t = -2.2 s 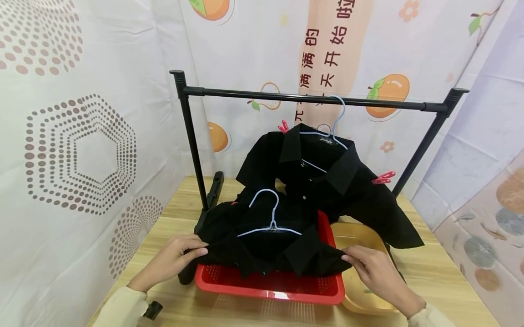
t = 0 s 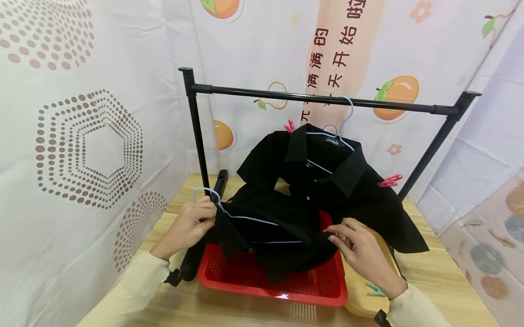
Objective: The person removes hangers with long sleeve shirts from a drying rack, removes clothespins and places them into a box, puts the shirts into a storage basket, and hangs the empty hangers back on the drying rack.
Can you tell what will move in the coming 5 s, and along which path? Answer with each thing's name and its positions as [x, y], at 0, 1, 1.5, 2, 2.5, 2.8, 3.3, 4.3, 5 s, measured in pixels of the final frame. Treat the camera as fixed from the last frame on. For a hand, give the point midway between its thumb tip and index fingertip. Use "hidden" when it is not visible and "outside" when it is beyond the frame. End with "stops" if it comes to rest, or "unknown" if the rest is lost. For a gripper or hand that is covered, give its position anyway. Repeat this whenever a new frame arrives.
left hand: [203, 221] [200, 219] [201, 219] [209, 219] [207, 219] [208, 219] [206, 218] [209, 218] [214, 219]
right hand: [328, 238] [324, 231] [318, 225] [321, 233] [324, 227] [322, 227] [329, 223] [306, 242] [312, 229]

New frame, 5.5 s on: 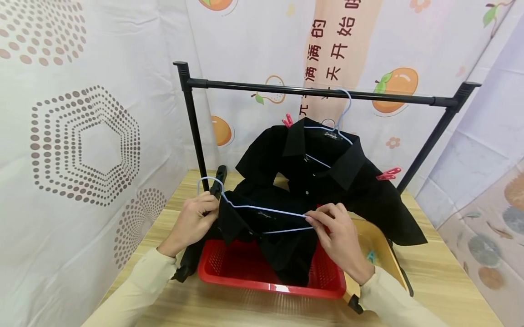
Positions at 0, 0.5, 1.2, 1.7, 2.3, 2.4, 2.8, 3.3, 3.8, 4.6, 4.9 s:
light blue wire hanger: [237, 210] [240, 213] [245, 214] [257, 212] [280, 207] [285, 206] [292, 205] [299, 205] [309, 205] [322, 194] [324, 193]
left hand: [212, 215] [216, 215] [222, 215] [225, 218] [223, 218] [222, 219] [220, 219] [221, 220] [219, 222] [218, 233] [217, 237]
right hand: [307, 220] [302, 229] [310, 230] [326, 227] [348, 223] [354, 224] [361, 221] [370, 223] [379, 224] [389, 224] [388, 223]

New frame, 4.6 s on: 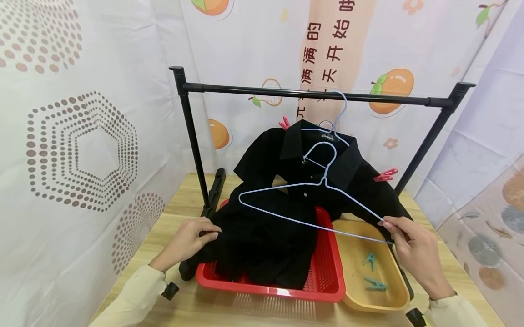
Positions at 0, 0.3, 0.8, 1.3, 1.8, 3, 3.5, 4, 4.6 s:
light blue wire hanger: [320, 195] [322, 194] [329, 192] [340, 184] [355, 179] hidden [467, 159] [440, 150] [410, 144]
left hand: [216, 237] [216, 241] [202, 239] [203, 249] stops
right hand: [387, 225] [386, 224] [393, 225] [405, 219] [420, 218] unknown

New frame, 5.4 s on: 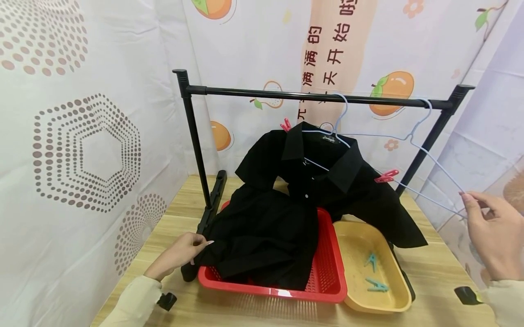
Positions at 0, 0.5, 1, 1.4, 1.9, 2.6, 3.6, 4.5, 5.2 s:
left hand: [206, 250] [205, 250] [203, 250] [202, 250] [200, 248] [226, 220] [220, 207] [240, 195] [240, 194]
right hand: [472, 196] [470, 198] [422, 210] [360, 241] [336, 255] [335, 256] [325, 225] [308, 209] [303, 198]

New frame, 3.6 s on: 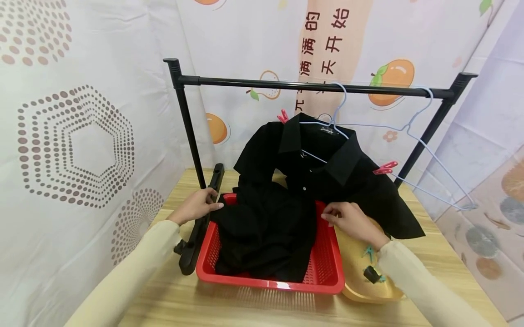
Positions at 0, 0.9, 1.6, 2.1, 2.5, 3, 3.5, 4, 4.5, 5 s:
left hand: [217, 202] [238, 189] [237, 188] [228, 195] [230, 242] [231, 205] [232, 203] [230, 202] [228, 196] [215, 230]
right hand: [323, 218] [306, 202] [301, 191] [306, 204] [312, 260] [307, 219] [295, 215] [296, 212] [298, 203] [316, 234]

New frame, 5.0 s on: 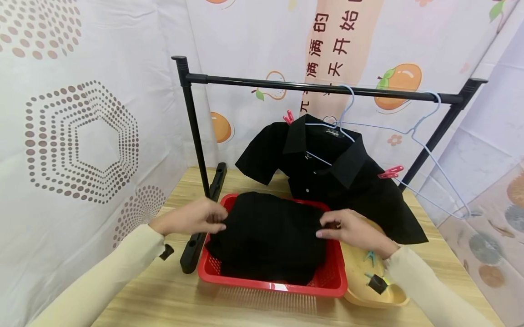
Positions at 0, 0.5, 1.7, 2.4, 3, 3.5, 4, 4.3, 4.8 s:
black collared shirt: [269, 237] [272, 245] [271, 245] [274, 249] stops
left hand: [218, 229] [225, 250] [250, 197] [247, 238] [234, 267] [234, 268] [237, 255] [229, 235] [207, 230]
right hand: [320, 237] [318, 263] [303, 221] [305, 230] [308, 264] [309, 269] [308, 264] [312, 254] [325, 237]

